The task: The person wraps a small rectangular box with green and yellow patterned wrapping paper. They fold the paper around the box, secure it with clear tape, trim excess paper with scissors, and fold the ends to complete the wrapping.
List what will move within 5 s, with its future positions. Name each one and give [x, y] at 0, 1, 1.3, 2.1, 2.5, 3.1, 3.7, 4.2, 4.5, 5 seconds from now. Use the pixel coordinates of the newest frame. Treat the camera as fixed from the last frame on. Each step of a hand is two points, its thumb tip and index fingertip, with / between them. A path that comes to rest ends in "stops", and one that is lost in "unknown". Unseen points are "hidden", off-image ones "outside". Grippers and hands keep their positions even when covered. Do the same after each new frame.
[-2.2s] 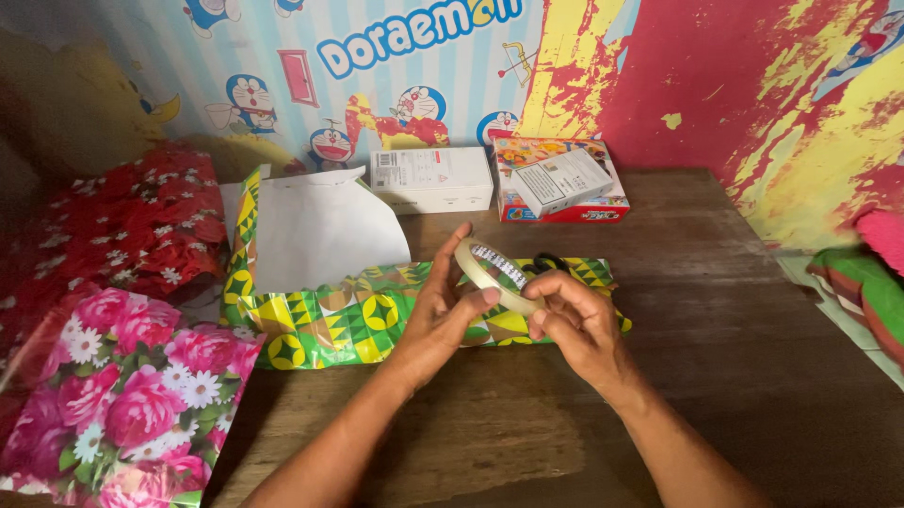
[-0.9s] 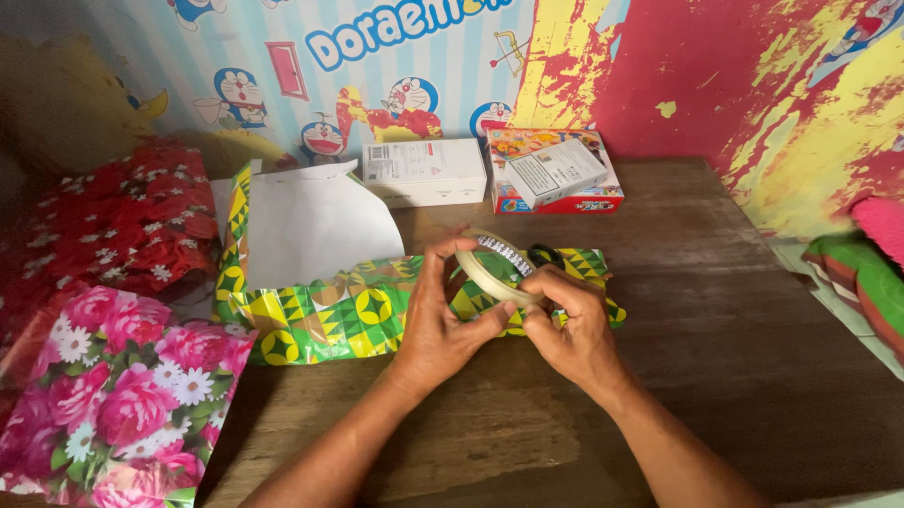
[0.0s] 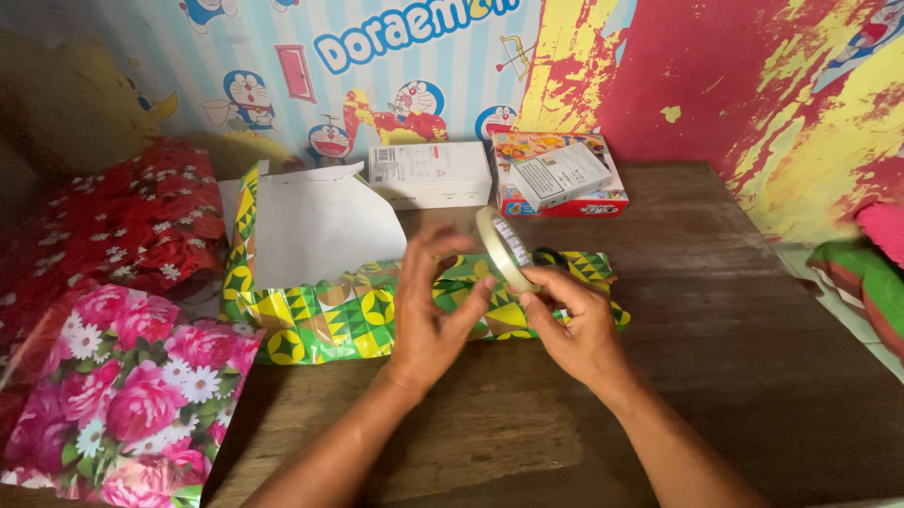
roll of clear tape: [506, 250] [520, 249] [558, 234] [624, 236] [628, 193] [593, 157] [570, 160] [582, 146] [558, 156] [536, 166]
colorful red cartoon box: [558, 176] [558, 176] [558, 176] [558, 176] [558, 176] [549, 171] [564, 208] stops
small gray-white box with printed text: [561, 175] [561, 175] [561, 175] [561, 175] [561, 175] [561, 175] [561, 175] [541, 193] [450, 144] [428, 157]
left hand: [488, 282]/[466, 243] [486, 276]/[479, 272] [509, 273]/[501, 270] [543, 262]/[535, 258] [484, 199]/[481, 202] [508, 204]/[512, 193] [505, 239]/[504, 235] [519, 234]/[514, 189] [444, 176]/[432, 128] [502, 167]/[500, 161]
right hand: [524, 299]/[517, 272] [523, 290]/[532, 271] [550, 275]/[564, 261] [623, 279]/[628, 258] [617, 213]/[621, 201] [591, 193]/[592, 176] [574, 197]/[575, 180] [580, 186]/[582, 168] [566, 195]/[566, 178] [555, 204]/[551, 187]

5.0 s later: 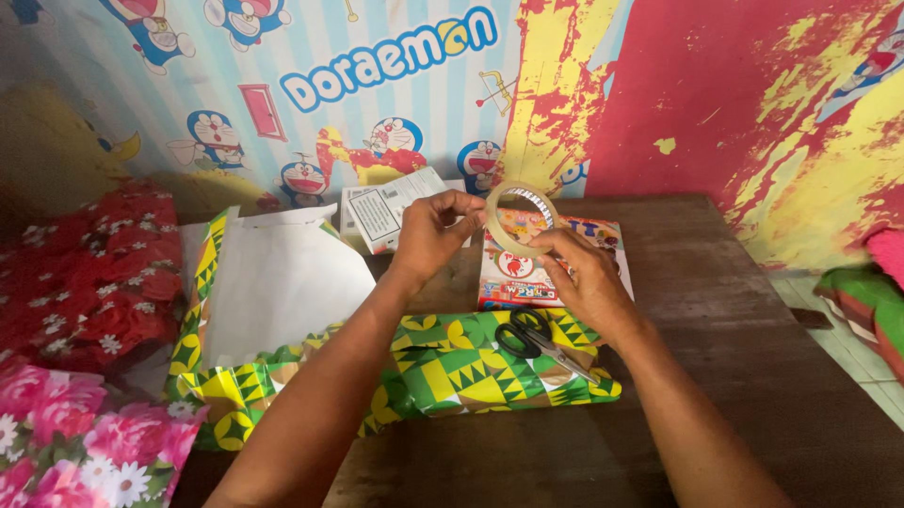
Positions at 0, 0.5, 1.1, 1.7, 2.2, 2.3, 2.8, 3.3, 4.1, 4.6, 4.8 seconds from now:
roll of clear tape: [520, 217] [548, 240] [551, 249] stops
black-handled scissors: [540, 343] [540, 343] [540, 343] [580, 284] [594, 267] [592, 272] [591, 272] [536, 267] [523, 264] [579, 266] [587, 270]
left hand: [484, 215]/[482, 208] [485, 246]/[481, 240] [479, 274]/[475, 273] [474, 275]/[469, 274] [473, 279]/[468, 275] [470, 279]/[464, 274] [465, 277]/[461, 272] [465, 271]/[460, 267] [463, 270]/[460, 266] [460, 261]/[456, 257] [467, 261]/[465, 257]
right hand: [542, 259]/[537, 241] [549, 264]/[549, 246] [521, 301]/[526, 293] [580, 282]/[558, 247] [618, 276]/[616, 258] [628, 273]/[617, 265] [603, 287]/[619, 267] [559, 296]/[565, 246] [546, 284]/[549, 248] [591, 281]/[605, 261] [604, 288]/[620, 273]

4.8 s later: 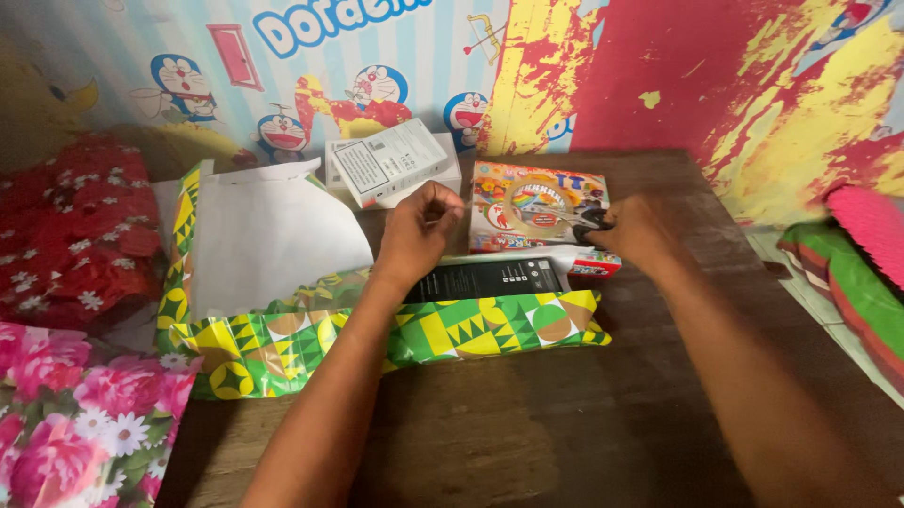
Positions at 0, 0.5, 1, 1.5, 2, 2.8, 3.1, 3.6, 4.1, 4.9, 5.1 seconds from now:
black-handled scissors: [578, 222] [587, 236] stops
left hand: [459, 212]/[457, 208] [497, 231]/[496, 224] [504, 265]/[505, 258] [495, 274]/[496, 259] [490, 264]/[490, 267] [443, 270]/[442, 255] [445, 267]/[446, 260] [456, 298]/[451, 278] [459, 307]/[462, 279] [462, 308]/[462, 301] [470, 328]/[463, 307]
right hand: [592, 241]/[608, 226] [592, 242]/[604, 242] [527, 270]/[524, 258] [525, 279]/[526, 275] [536, 268]/[522, 255] [502, 320]/[500, 284] [500, 309]/[500, 285] [501, 304]/[504, 289] [493, 331]/[506, 304] [490, 342]/[506, 312] [491, 344]/[504, 308]

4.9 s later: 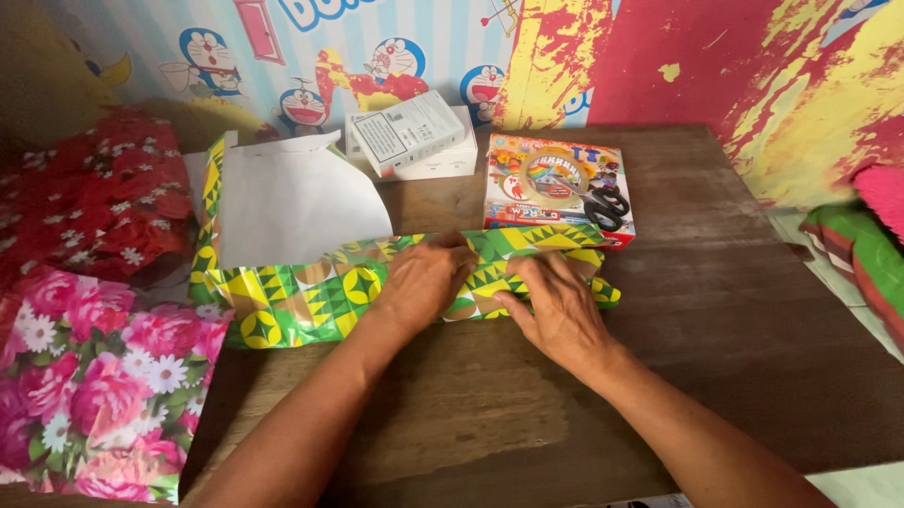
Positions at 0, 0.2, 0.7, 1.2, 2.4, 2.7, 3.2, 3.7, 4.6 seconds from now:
black-handled scissors: [593, 202] [593, 202] [593, 202] [593, 202] [593, 202] [593, 202] [593, 202] [593, 194] [641, 205]
green and yellow patterned wrapping paper: [417, 284] [416, 286] [406, 289] [405, 289] [408, 289] [410, 287] [415, 287] [413, 283] [481, 259]
left hand: [473, 266]/[473, 261] [480, 284]/[474, 265] [481, 305]/[473, 265] [482, 304]/[474, 269] [489, 314]/[486, 264] [490, 311]/[489, 257] [491, 308]/[488, 256] [495, 305]/[504, 262] [397, 288]/[372, 231]
right hand: [499, 297]/[514, 268] [500, 299]/[513, 264] [529, 248]/[518, 240] [520, 288]/[500, 272] [536, 310]/[512, 278] [516, 305]/[499, 261] [537, 267]/[528, 247] [599, 205]/[595, 175] [653, 222]/[647, 196]

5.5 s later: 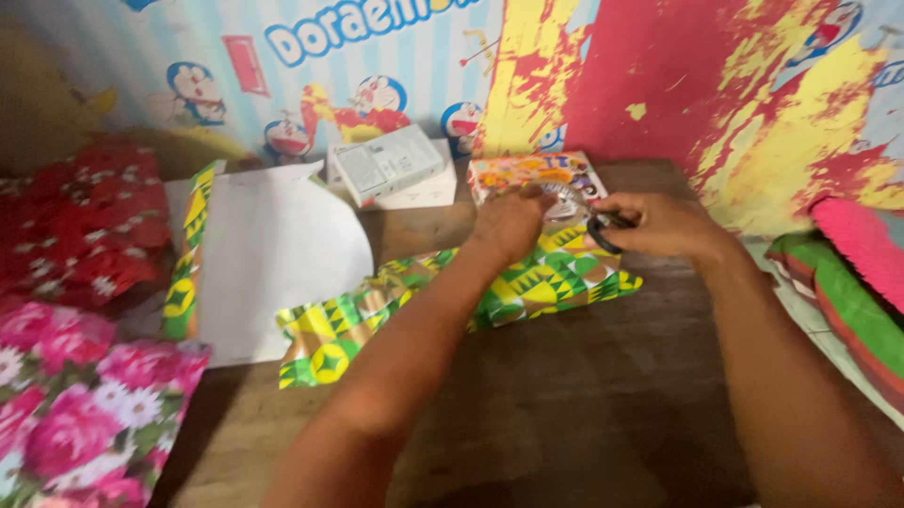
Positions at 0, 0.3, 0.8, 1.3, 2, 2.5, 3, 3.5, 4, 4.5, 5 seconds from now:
roll of clear tape: [561, 203] [524, 200] [537, 175] stops
black-handled scissors: [600, 224] [595, 240] [555, 286] [455, 299] [441, 374] [440, 378] [444, 377] [446, 380] [445, 370] [515, 383] [517, 388]
left hand: [538, 220]/[553, 203] [497, 219]/[502, 214] [430, 248]/[400, 245] [391, 358]/[390, 292] [340, 288]/[336, 287] [396, 318]/[402, 268] [384, 289]/[388, 242] [362, 315]/[367, 270] [363, 326]/[374, 313] [447, 381]/[434, 371] [474, 357]/[481, 323]
right hand: [602, 234]/[594, 208] [595, 264]/[584, 236] [556, 318]/[542, 273] [458, 324]/[451, 287] [466, 397]/[435, 346] [468, 403]/[439, 350] [468, 407]/[441, 353] [468, 410]/[441, 354] [468, 403]/[446, 348] [523, 392]/[503, 378] [519, 391]/[507, 392]

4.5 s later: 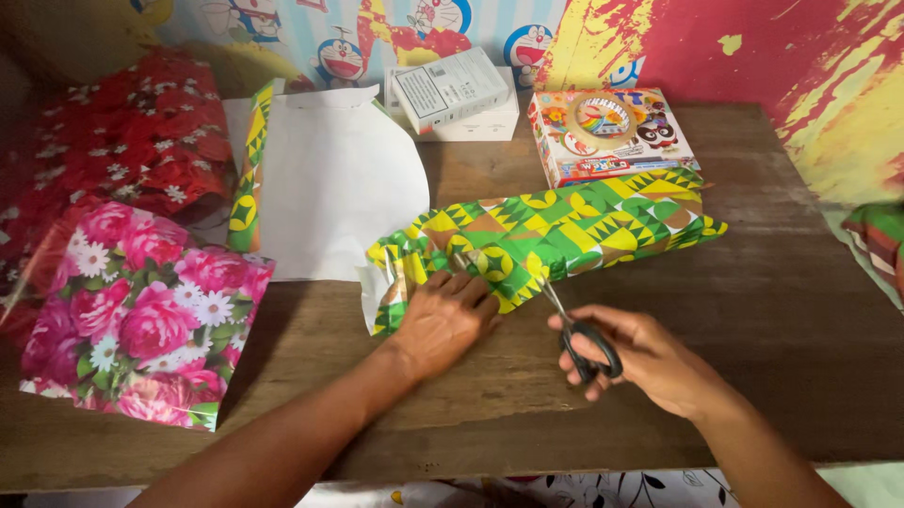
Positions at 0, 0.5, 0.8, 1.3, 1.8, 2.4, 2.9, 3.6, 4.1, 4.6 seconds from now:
black-handled scissors: [572, 329] [573, 334] [569, 327] [531, 331] [518, 324] [514, 323] [509, 321] [502, 315] [497, 308] [494, 301]
green and yellow patterned wrapping paper: [540, 240] [538, 237] [530, 239] [525, 236] [524, 235] [525, 236] [522, 238] [519, 239] stops
left hand: [495, 325]/[482, 314] [524, 303]/[534, 269] [514, 305]/[520, 271] [490, 294]/[480, 292] [486, 298]/[479, 294] [485, 301]/[480, 295] [483, 297]/[478, 294] [479, 297]/[474, 292] [475, 298]/[470, 292] [472, 301]/[469, 295]
right hand: [577, 339]/[554, 326] [573, 339]/[556, 341] [573, 334]/[554, 334] [533, 329]/[520, 346] [520, 319]/[507, 334] [508, 322]/[506, 338] [502, 319]/[502, 338] [493, 310]/[495, 329] [488, 304]/[489, 325] [485, 298]/[487, 317]

